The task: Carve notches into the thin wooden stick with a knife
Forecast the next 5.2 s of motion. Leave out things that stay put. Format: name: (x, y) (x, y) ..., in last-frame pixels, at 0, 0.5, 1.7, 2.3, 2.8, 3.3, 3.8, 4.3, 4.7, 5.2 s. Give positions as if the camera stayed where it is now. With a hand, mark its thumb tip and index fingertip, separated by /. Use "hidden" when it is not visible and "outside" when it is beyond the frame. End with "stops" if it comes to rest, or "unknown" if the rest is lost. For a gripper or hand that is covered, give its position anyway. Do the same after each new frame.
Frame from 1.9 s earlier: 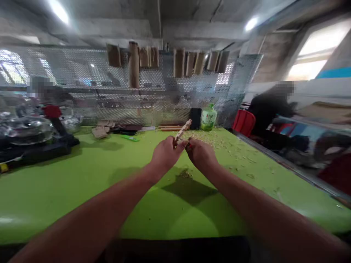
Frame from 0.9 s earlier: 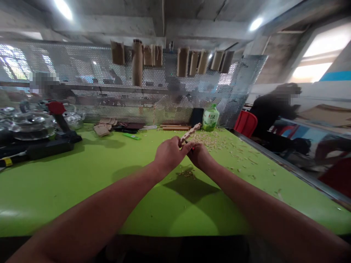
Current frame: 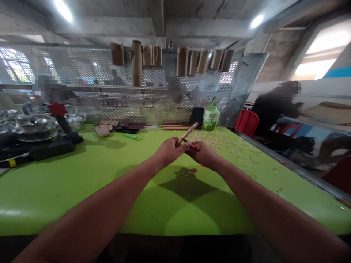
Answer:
thin notched wooden stick: (182, 139) (177, 138) (181, 134) (182, 140) (185, 143) (184, 142) (181, 141) (183, 142) (185, 144) (186, 146)
black and red knife with red lanyard: (194, 147) (193, 137) (189, 145) (190, 152) (192, 154) (193, 154) (195, 153) (196, 156) (196, 156) (196, 160)
left hand: (192, 143)/(180, 149) (182, 138)/(182, 140) (186, 145)/(180, 142) (186, 146)/(177, 150) (189, 147)/(181, 153) (189, 146)/(182, 153) (189, 146)/(185, 148) (192, 150)/(186, 149) (192, 151)/(186, 151) (194, 152)/(182, 154)
right hand: (181, 149)/(190, 155) (189, 139)/(192, 144) (184, 144)/(188, 148) (181, 158)/(187, 160) (190, 155)/(190, 158) (190, 153)/(192, 158) (188, 152)/(191, 157) (193, 156)/(188, 155) (196, 158)/(186, 153) (196, 160)/(191, 161)

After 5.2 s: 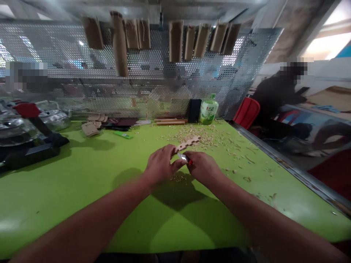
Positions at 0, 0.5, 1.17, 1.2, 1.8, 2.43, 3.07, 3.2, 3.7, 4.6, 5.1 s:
thin notched wooden stick: (178, 149) (180, 147) (171, 149) (171, 149) (175, 148) (176, 152) (178, 167) stops
black and red knife with red lanyard: (190, 161) (189, 156) (191, 153) (191, 152) (192, 155) (192, 154) (199, 164) (198, 168) (193, 166) stops
left hand: (186, 158)/(174, 157) (184, 154)/(176, 156) (176, 152)/(179, 151) (176, 151)/(178, 151) (179, 153)/(176, 159) (179, 156)/(176, 164) (178, 169)/(172, 176) (180, 169)/(173, 173) (176, 172)/(173, 175) (178, 169)/(173, 174) (176, 169)/(175, 173)
right hand: (189, 162)/(185, 162) (189, 156)/(184, 157) (181, 152)/(185, 152) (182, 151)/(185, 153) (181, 151)/(190, 160) (182, 152)/(191, 159) (194, 166)/(199, 171) (196, 169)/(199, 174) (190, 167)/(192, 168) (190, 168)/(194, 170) (190, 168)/(194, 171)

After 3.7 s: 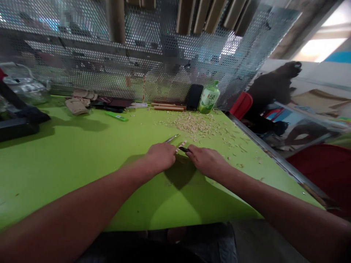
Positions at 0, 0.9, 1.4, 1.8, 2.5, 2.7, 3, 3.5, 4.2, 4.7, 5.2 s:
right hand: (188, 153)/(189, 153) (188, 153)/(191, 156) (188, 154)/(191, 157) (188, 153)/(191, 156) (190, 155)/(189, 156) (190, 155)/(189, 156) (188, 154)/(190, 160) (186, 155)/(188, 161) (187, 153)/(190, 157) stops

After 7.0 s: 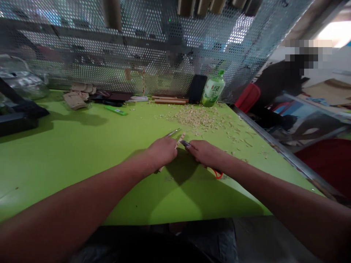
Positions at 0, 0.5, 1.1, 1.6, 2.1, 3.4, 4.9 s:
thin notched wooden stick: (173, 150) (173, 150) (173, 150) (174, 149) (173, 150) (168, 125) (176, 121)
black and red knife with red lanyard: (194, 150) (190, 147) (189, 148) (194, 148) (189, 147) (204, 131) (185, 133)
left hand: (175, 148)/(172, 152) (174, 148)/(172, 153) (175, 148)/(173, 153) (175, 148)/(173, 151) (175, 149)/(173, 152) (171, 127)/(165, 134) (177, 126)/(178, 128)
right hand: (187, 146)/(190, 153) (187, 148)/(191, 151) (186, 149)/(189, 154) (187, 144)/(191, 152) (187, 148)/(190, 151) (198, 113)/(196, 119) (178, 134)/(182, 140)

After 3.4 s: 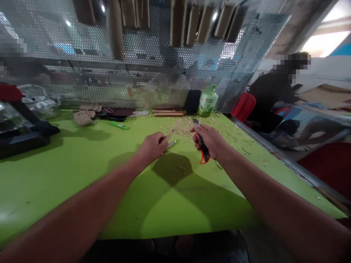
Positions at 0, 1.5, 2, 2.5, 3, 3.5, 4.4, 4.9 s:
thin notched wooden stick: (167, 137) (174, 133) (175, 133) (175, 134) (176, 135) (174, 138) (167, 136) (170, 135)
black and red knife with red lanyard: (201, 142) (184, 144) (184, 144) (185, 144) (185, 145) (180, 148) (181, 143) (184, 140)
left hand: (170, 139)/(165, 146) (175, 138)/(176, 139) (176, 139)/(178, 139) (176, 139)/(178, 138) (178, 141)/(177, 139) (181, 144)/(169, 149) (175, 137)/(169, 144) (176, 139)/(177, 138)
right hand: (194, 125)/(193, 131) (177, 145)/(181, 150) (178, 144)/(184, 150) (178, 145)/(183, 149) (180, 145)/(183, 150) (178, 148)/(178, 152) (176, 145)/(177, 145) (180, 142)/(178, 142)

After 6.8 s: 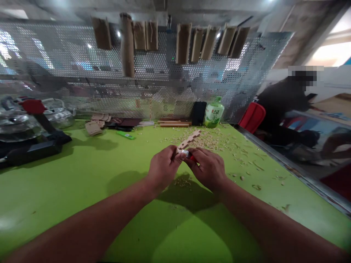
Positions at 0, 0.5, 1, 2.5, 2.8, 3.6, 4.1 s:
black and red knife with red lanyard: (190, 156) (192, 153) (193, 150) (193, 151) (192, 153) (200, 145) (193, 151)
left hand: (185, 152)/(178, 158) (185, 152)/(186, 153) (179, 150)/(181, 148) (183, 153)/(179, 154) stops
right hand: (185, 158)/(186, 154) (184, 155)/(187, 153) (190, 151)/(193, 158) (189, 152)/(192, 160) (187, 155)/(192, 163) (194, 146)/(199, 156) (189, 152)/(193, 160)

